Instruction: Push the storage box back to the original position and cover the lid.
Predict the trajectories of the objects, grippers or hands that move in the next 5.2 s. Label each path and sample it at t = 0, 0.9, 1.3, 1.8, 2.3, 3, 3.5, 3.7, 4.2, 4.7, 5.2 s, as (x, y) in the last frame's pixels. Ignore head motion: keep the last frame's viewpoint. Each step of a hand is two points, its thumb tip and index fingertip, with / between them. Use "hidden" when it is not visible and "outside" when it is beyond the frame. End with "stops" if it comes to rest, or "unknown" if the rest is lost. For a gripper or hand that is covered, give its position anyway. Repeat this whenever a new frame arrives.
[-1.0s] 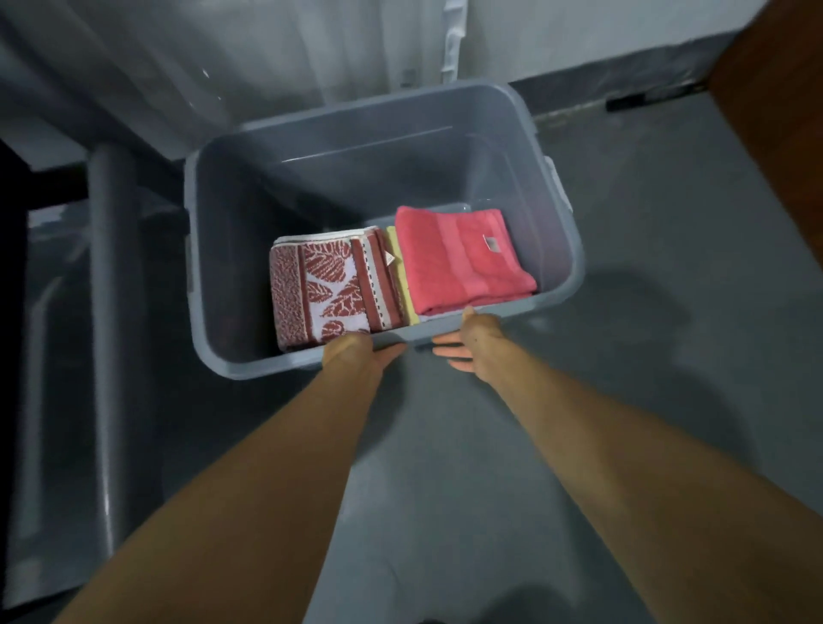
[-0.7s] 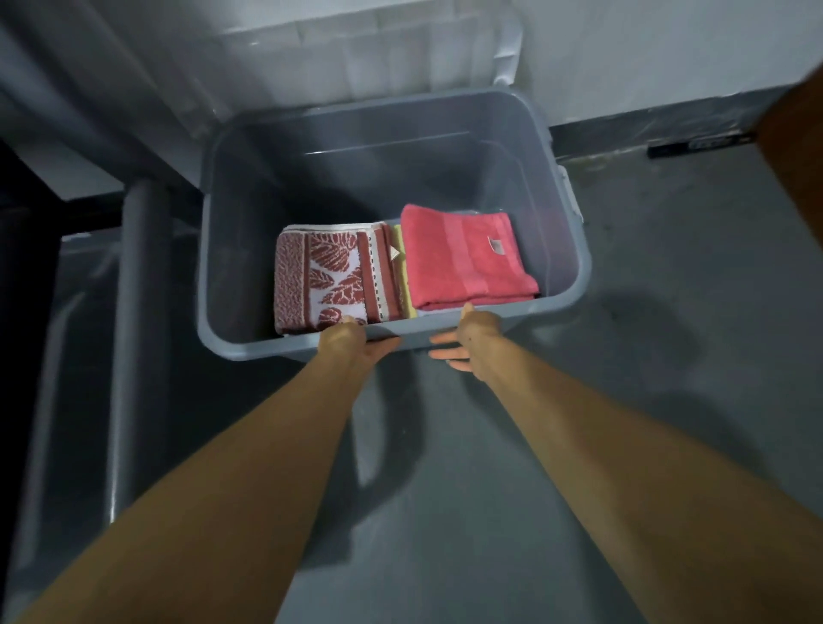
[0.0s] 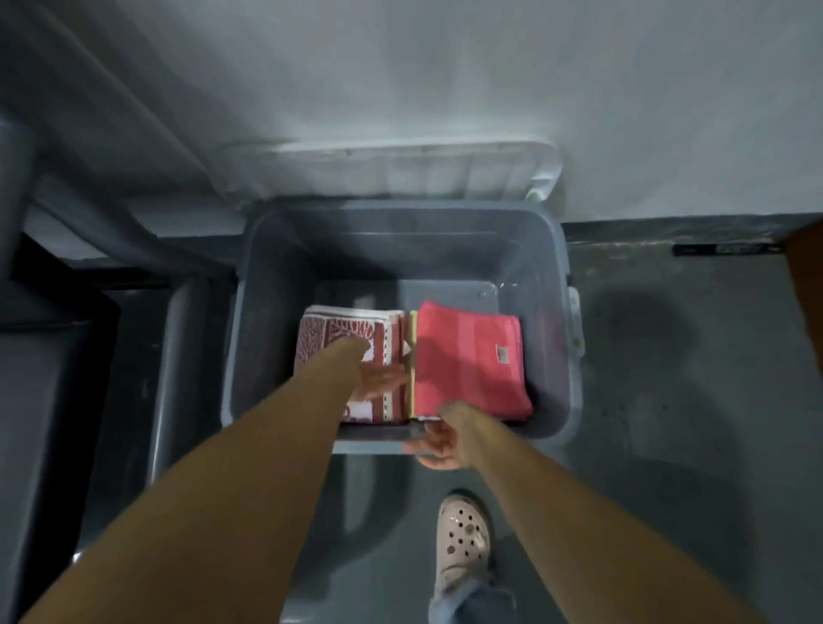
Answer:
white plastic box lid: (388, 174) (385, 160) (399, 70) (403, 272) (395, 352) (400, 385) (419, 383) (417, 380) (415, 390) stops
left hand: (374, 344)/(382, 351) (347, 117)/(347, 104) outside (336, 325)/(332, 328) (344, 426)/(348, 426) (284, 425)/(266, 429) (315, 407)/(294, 405) (315, 396)/(268, 399) (283, 358)/(243, 344) (273, 314)/(252, 326) (256, 333)/(240, 312)
right hand: (443, 419)/(428, 426) (450, 118)/(434, 124) outside (488, 310)/(473, 332) (470, 423)/(440, 461) (510, 417)/(516, 411) (531, 415)/(531, 418) (521, 415)/(563, 430) (370, 384)/(370, 348) (336, 333)/(339, 295) (355, 342)/(348, 309)

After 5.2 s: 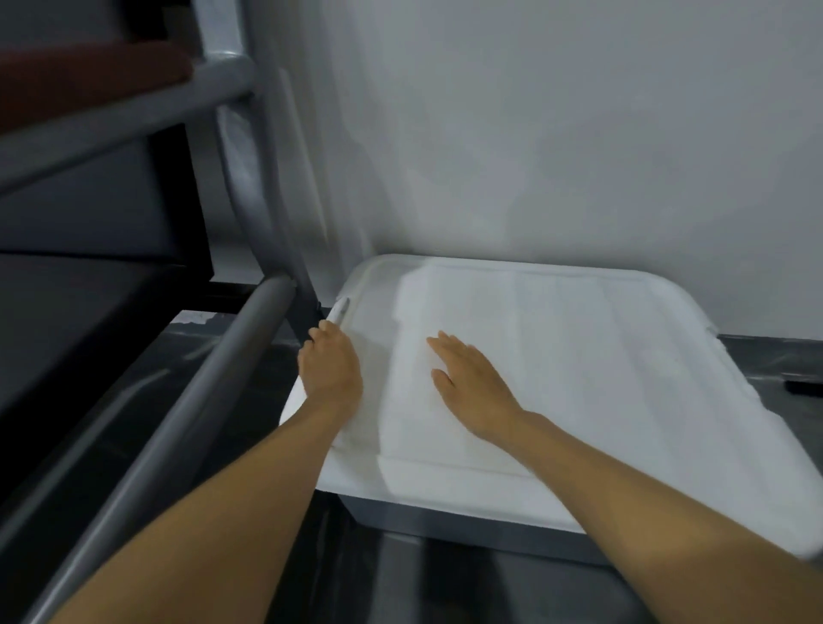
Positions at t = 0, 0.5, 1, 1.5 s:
left hand: (327, 343)/(316, 324) (627, 399)/(613, 358) (621, 396)/(610, 356) (590, 388)/(580, 365)
right hand: (437, 365)/(432, 332) (718, 402)/(736, 427) (731, 376)/(742, 387) (731, 382)/(738, 354)

